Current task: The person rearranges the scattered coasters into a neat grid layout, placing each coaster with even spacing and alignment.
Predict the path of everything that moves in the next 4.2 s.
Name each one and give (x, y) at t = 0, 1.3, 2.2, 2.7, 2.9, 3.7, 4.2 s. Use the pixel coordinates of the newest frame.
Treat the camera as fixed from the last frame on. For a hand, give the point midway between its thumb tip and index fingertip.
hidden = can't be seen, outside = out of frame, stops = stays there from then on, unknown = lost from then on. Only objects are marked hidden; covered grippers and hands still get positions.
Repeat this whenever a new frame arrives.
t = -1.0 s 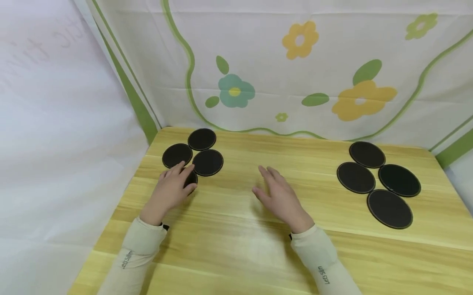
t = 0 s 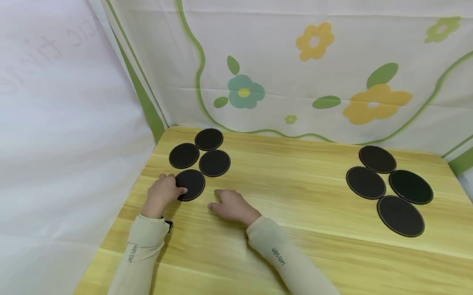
round black coaster: (189, 185) (214, 193) (232, 190) (232, 192) (232, 192) (231, 194) (231, 196)
left hand: (178, 188) (201, 195) (222, 192) (222, 191) (222, 191) (221, 189) (211, 170)
right hand: (211, 199) (224, 190) (244, 186) (243, 187) (242, 188) (240, 188) (247, 182)

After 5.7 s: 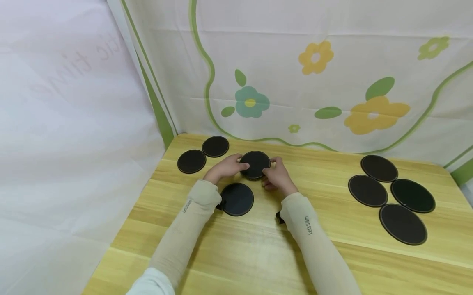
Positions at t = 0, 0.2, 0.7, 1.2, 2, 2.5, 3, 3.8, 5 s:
round black coaster: (255, 165) (257, 161) (259, 159) (262, 167) (265, 179) (271, 189) (275, 200) (272, 203) (272, 206)
left hand: (245, 159) (245, 156) (247, 155) (251, 162) (254, 174) (260, 183) (264, 194) (253, 193) (234, 175)
right hand: (267, 165) (270, 162) (272, 158) (274, 165) (280, 176) (285, 186) (289, 198) stops

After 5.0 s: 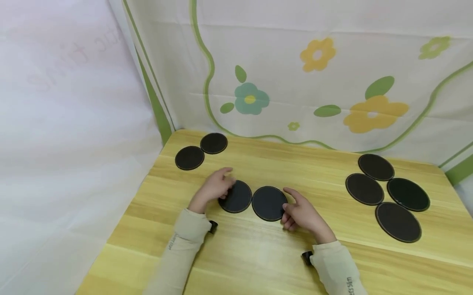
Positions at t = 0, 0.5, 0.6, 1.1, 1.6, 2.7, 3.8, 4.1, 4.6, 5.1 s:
round black coaster: (190, 158) (192, 161) (197, 166) (238, 168) (259, 168) (262, 164) (278, 172) (281, 177) (287, 185) (295, 191)
left hand: (233, 173) (200, 168) (204, 172) (242, 174) (256, 170) (249, 160) (266, 168) (269, 172) (276, 180) (284, 187)
right hand: (285, 197) (283, 196) (280, 195) (272, 181) (269, 167) (274, 163) (293, 171) (298, 176) (304, 184) (312, 190)

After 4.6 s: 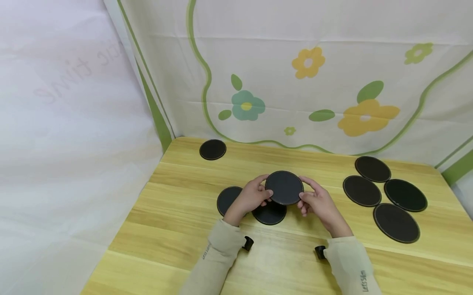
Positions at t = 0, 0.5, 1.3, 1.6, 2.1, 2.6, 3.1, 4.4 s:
round black coaster: (284, 188) (292, 193) (308, 203) (308, 204) (307, 208) (305, 211) stops
left hand: (273, 183) (280, 190) (295, 202) (296, 202) (294, 202) (295, 202) (295, 203) (223, 159)
right hand: (300, 186) (308, 192) (325, 201) (325, 202) (324, 205) (323, 208) (323, 208) (328, 209)

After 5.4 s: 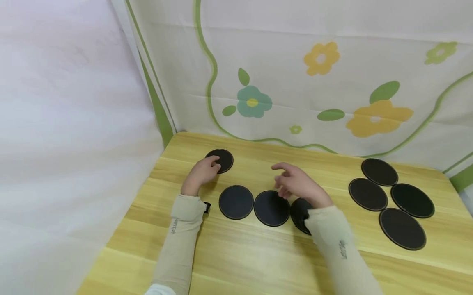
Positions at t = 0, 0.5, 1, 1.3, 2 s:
round black coaster: (220, 161) (219, 161) (222, 162) (225, 158) (237, 154)
left hand: (219, 161) (213, 161) (215, 159) (213, 155) (223, 150)
right hand: (274, 173) (236, 160) (229, 158) (236, 153) (254, 147)

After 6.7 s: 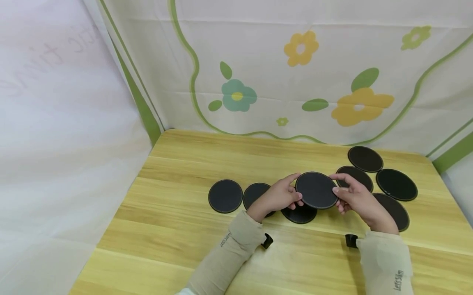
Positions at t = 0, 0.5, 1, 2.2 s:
round black coaster: (317, 190) (316, 193) (322, 194) (337, 204)
left hand: (303, 184) (303, 188) (302, 191) (304, 197)
right hand: (332, 184) (331, 185) (338, 186) (350, 197)

